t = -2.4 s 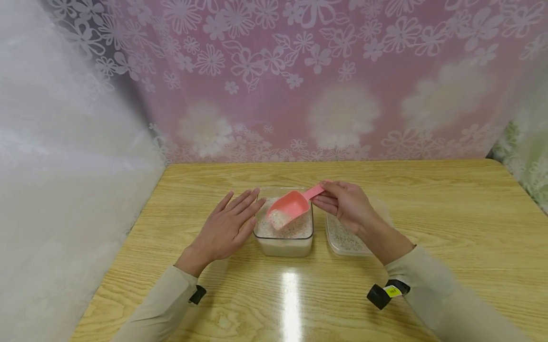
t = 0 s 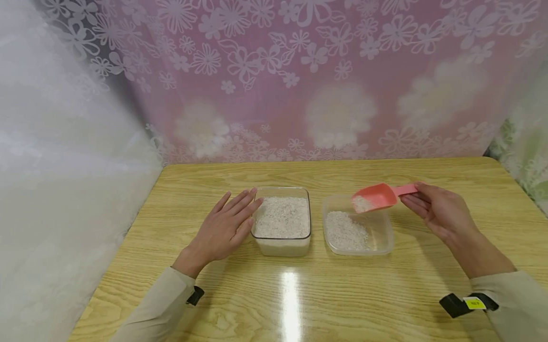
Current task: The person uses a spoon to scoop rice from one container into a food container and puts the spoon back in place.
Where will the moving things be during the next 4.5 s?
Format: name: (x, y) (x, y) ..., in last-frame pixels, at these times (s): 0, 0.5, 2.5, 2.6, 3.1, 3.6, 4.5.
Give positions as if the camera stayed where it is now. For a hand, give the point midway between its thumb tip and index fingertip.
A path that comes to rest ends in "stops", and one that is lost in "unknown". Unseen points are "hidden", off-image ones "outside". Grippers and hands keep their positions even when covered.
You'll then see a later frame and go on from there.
pink plastic scoop: (381, 197) (382, 195) (387, 195) (387, 196) (386, 200) (380, 187) (315, 192)
right hand: (419, 183) (419, 180) (421, 178) (418, 178) (411, 184) (414, 172) (339, 175)

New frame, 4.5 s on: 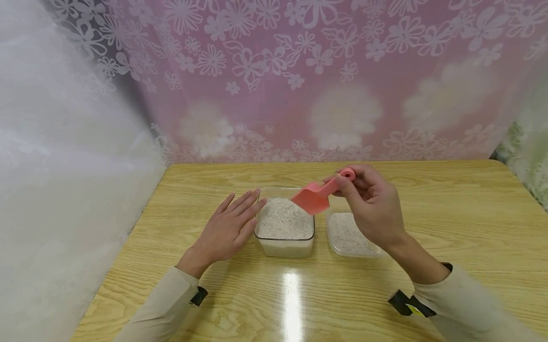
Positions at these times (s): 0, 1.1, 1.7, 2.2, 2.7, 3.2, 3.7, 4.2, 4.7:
pink plastic scoop: (317, 197) (302, 199) (301, 211) (301, 216) (301, 214) (301, 203) (309, 197) (341, 190) (376, 198)
right hand: (342, 179) (310, 189) (313, 188) (319, 191) (324, 189) (331, 179) (340, 174) (372, 171) (409, 181)

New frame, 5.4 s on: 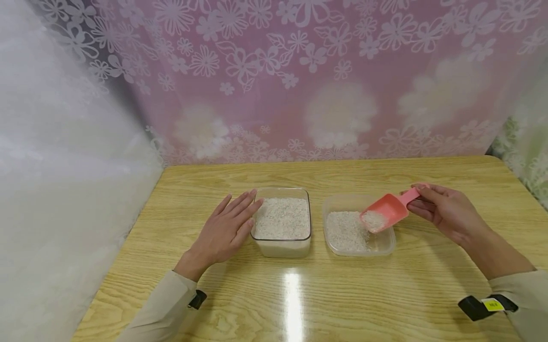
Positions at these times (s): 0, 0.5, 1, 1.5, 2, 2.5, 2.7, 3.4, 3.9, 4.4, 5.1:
pink plastic scoop: (391, 208) (393, 210) (394, 210) (393, 213) (394, 213) (395, 211) (396, 209) (393, 207) (391, 205) (391, 205) (375, 185)
right hand: (419, 189) (418, 186) (415, 184) (414, 184) (413, 184) (415, 180) (416, 178) (417, 175) (415, 176) (416, 180) (415, 164)

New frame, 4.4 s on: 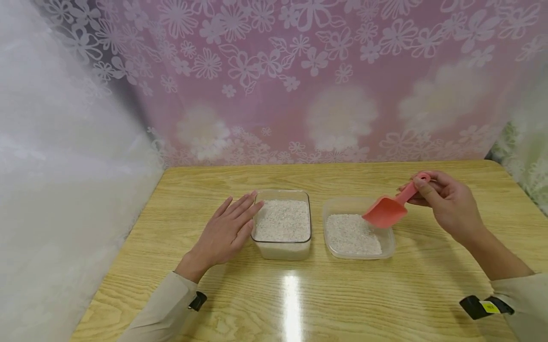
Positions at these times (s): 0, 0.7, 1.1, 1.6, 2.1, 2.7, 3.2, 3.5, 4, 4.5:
pink plastic scoop: (391, 208) (375, 188) (341, 187) (310, 200) (298, 206) (291, 212) (286, 217) stops
right hand: (416, 183) (415, 167) (380, 167) (344, 179) (330, 183) (320, 186) (310, 192) (306, 195) (308, 196) (312, 194)

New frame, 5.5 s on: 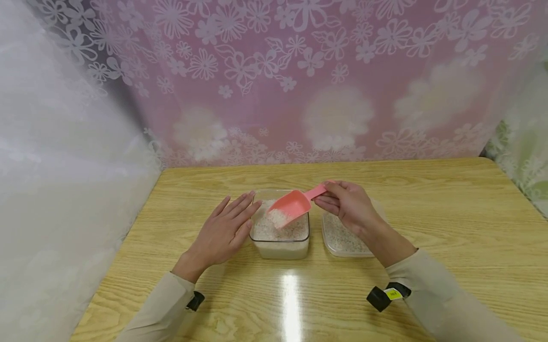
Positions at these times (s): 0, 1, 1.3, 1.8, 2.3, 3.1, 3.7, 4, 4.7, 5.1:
pink plastic scoop: (295, 204) (333, 195) (350, 194) (377, 195) (395, 197) (402, 197) stops
right hand: (328, 184) (366, 179) (384, 180) (414, 184) (435, 186) (445, 185) stops

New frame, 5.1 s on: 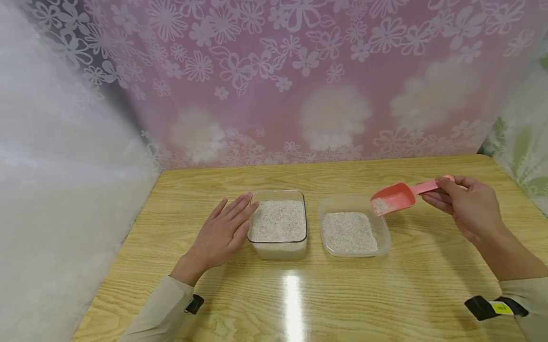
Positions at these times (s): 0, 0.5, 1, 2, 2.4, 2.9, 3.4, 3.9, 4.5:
pink plastic scoop: (400, 197) (401, 200) (403, 205) (394, 203) (391, 206) (371, 183) (321, 191) (295, 204) (284, 209)
right hand: (442, 180) (443, 181) (445, 184) (425, 187) (417, 191) (415, 167) (361, 173) (331, 183) (318, 188)

